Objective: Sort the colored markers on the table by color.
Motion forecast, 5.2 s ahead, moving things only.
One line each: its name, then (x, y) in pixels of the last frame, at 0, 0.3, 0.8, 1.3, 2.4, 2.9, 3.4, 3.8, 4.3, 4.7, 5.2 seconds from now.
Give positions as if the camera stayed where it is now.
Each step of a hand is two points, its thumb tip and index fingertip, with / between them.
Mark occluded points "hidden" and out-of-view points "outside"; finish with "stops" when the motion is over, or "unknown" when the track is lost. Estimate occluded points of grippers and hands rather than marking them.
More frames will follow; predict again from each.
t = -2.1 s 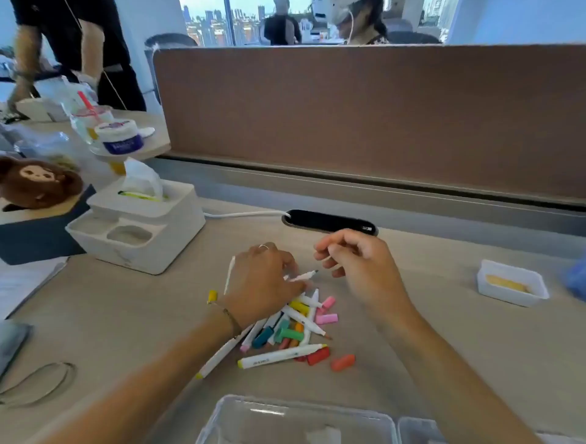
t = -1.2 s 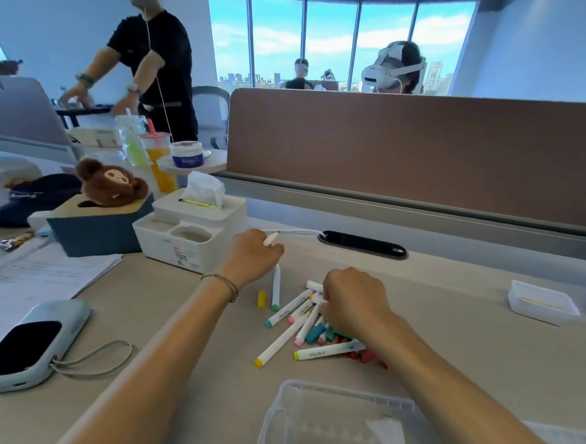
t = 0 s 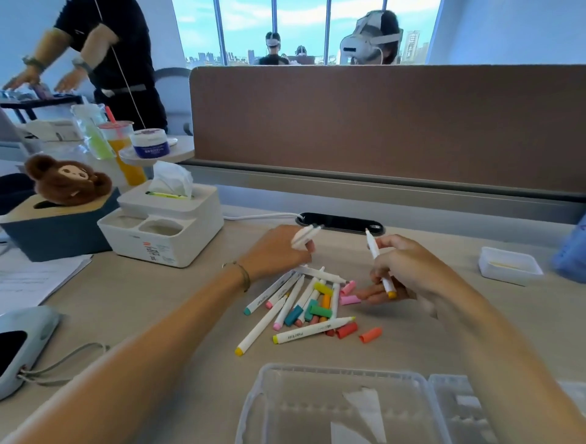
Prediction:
bunch of white markers with green and orange ends: (305, 236) (320, 251) (244, 257) (260, 258) (229, 276) (261, 295) (202, 304) (275, 262) (319, 269) (275, 265) (296, 256)
bunch of white markers with pink and yellow ends: (379, 262) (381, 245) (331, 290) (340, 275) (296, 267) (310, 256) (290, 263) (351, 269) (367, 270) (354, 271) (366, 276)
left hand: (310, 251)/(310, 250) (320, 265)/(314, 257) (258, 228)/(259, 251) (267, 275)/(259, 276) (253, 295)/(239, 297) (267, 308)/(239, 305) (222, 277)/(222, 286) (296, 273)/(284, 273) (325, 287)/(302, 282) (302, 257)/(295, 268) (316, 272)/(295, 279)
right hand: (379, 277)/(364, 251) (383, 269)/(380, 269) (319, 297)/(343, 305) (342, 266)/(334, 280) (283, 259)/(285, 264) (302, 278)/(308, 283) (289, 281)/(295, 286) (328, 272)/(325, 275) (351, 286)/(358, 292) (348, 293)/(361, 300) (352, 280)/(357, 295)

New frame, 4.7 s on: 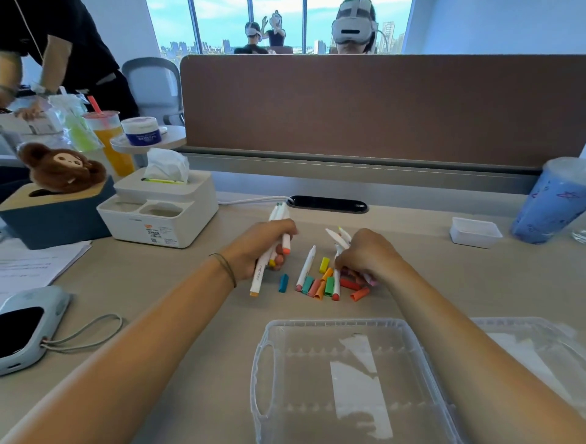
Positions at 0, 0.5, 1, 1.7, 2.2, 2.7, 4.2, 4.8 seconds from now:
bunch of white markers with green and orange ends: (273, 238) (290, 231) (310, 234) (188, 210) (172, 239) (161, 250) (130, 288) (130, 288)
bunch of white markers with pink and yellow ends: (343, 242) (355, 244) (370, 248) (261, 209) (205, 222) (172, 238) (170, 276) (170, 276)
left hand: (297, 230)/(292, 240) (309, 245)/(291, 252) (318, 245)/(301, 253) (210, 219)/(204, 213) (190, 246)/(183, 243) (164, 246)/(170, 254) (177, 242)/(187, 229) (241, 252)/(241, 242)
right hand: (338, 262)/(350, 267) (342, 249)/(347, 260) (353, 247)/(355, 250) (248, 196)/(250, 215) (198, 219)/(197, 235) (173, 240)/(166, 248) (210, 233)/(201, 222) (279, 257)/(273, 254)

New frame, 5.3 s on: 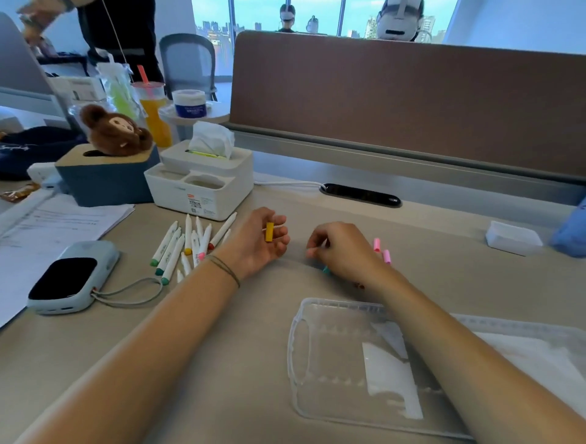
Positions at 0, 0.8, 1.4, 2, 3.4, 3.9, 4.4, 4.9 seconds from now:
handful of green, orange and yellow marker caps: (269, 232) (300, 247) (325, 259) hidden (367, 253) (369, 263) (364, 259) (360, 255)
handful of pink, red and yellow marker caps: hidden hidden (384, 227) hidden hidden (431, 294) (471, 264) (456, 252)
left hand: (277, 216)/(285, 222) (328, 233)/(328, 252) (347, 233)/(338, 253) (348, 252)/(337, 252) (367, 252)/(359, 269) (392, 231)/(389, 256) (406, 276)/(386, 280) (366, 217)/(375, 249)
right hand: (308, 252)/(309, 251) (351, 244)/(367, 253) (380, 210)/(367, 223) (362, 244)/(373, 259) (420, 265)/(427, 283) (423, 282)/(442, 295) (447, 229)/(457, 247) (381, 270)/(398, 272)

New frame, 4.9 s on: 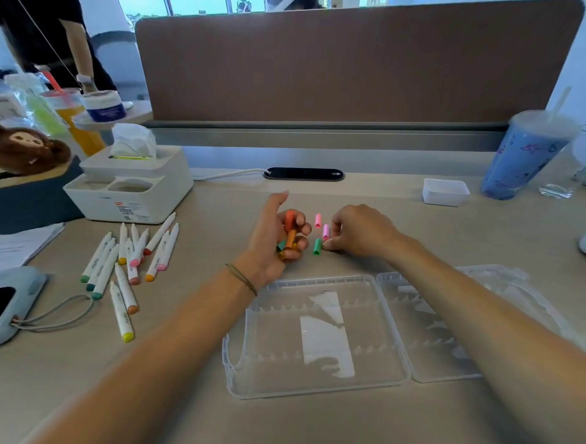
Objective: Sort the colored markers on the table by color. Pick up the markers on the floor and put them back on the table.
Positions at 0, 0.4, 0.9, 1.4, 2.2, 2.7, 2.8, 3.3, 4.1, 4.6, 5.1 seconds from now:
handful of green, orange and yellow marker caps: (289, 233) (293, 229) (297, 224) (297, 217) (298, 208) (241, 210) (230, 210) (175, 213) (208, 227) (194, 237) (194, 237)
handful of pink, red and yellow marker caps: (379, 214) (368, 207) (350, 213) (335, 217) (360, 206) (265, 195) (248, 197) (205, 209) (216, 216) (211, 223) (211, 223)
left hand: (290, 195)/(301, 225) (338, 236)/(304, 243) (300, 212)/(306, 224) (305, 188)/(296, 214) (301, 196)/(311, 204) (209, 198)/(210, 215) (195, 197)/(200, 216) (171, 192)/(193, 210) (184, 193)/(205, 191) (262, 208)/(260, 194) (473, 302)/(471, 275)
right hand: (321, 245)/(337, 243) (361, 188)/(349, 201) (322, 214)/(349, 229) (331, 209)/(335, 221) (353, 191)/(347, 198) (260, 184)/(257, 197) (244, 188)/(239, 200) (209, 192)/(194, 205) (213, 184)/(190, 197) (284, 215)/(277, 204) (502, 311)/(482, 285)

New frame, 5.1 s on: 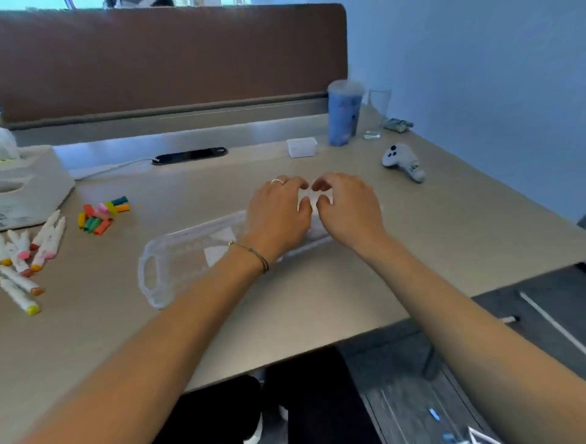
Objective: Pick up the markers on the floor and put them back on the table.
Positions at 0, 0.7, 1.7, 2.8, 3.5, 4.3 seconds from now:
left hand: (306, 194)/(305, 181) outside outside outside outside outside
right hand: (323, 196)/(314, 186) outside outside outside outside outside

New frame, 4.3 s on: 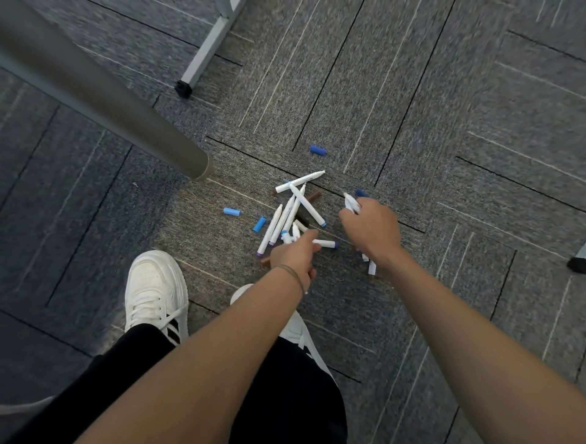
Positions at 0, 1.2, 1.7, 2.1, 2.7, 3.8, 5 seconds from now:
bunch of white markers, one with a light blue end: (291, 236) (282, 167) (310, 161) (309, 199) (379, 229) (234, 212) (270, 201)
bunch of white markers with blue and purple ends: (352, 204) (353, 178) (382, 201) (362, 213) (444, 239) (288, 188) (331, 190)
left hand: (316, 231)/(319, 248) (286, 177)/(287, 182) (308, 169)/(297, 170) (331, 205)/(325, 204) (392, 238)/(366, 238) (255, 224)/(245, 222) (281, 211)/(272, 224)
right hand: (346, 210)/(351, 223) (340, 186)/(339, 188) (365, 213)/(376, 220) (351, 222)/(370, 228) (431, 238)/(431, 239) (294, 199)/(300, 201) (307, 206)/(326, 213)

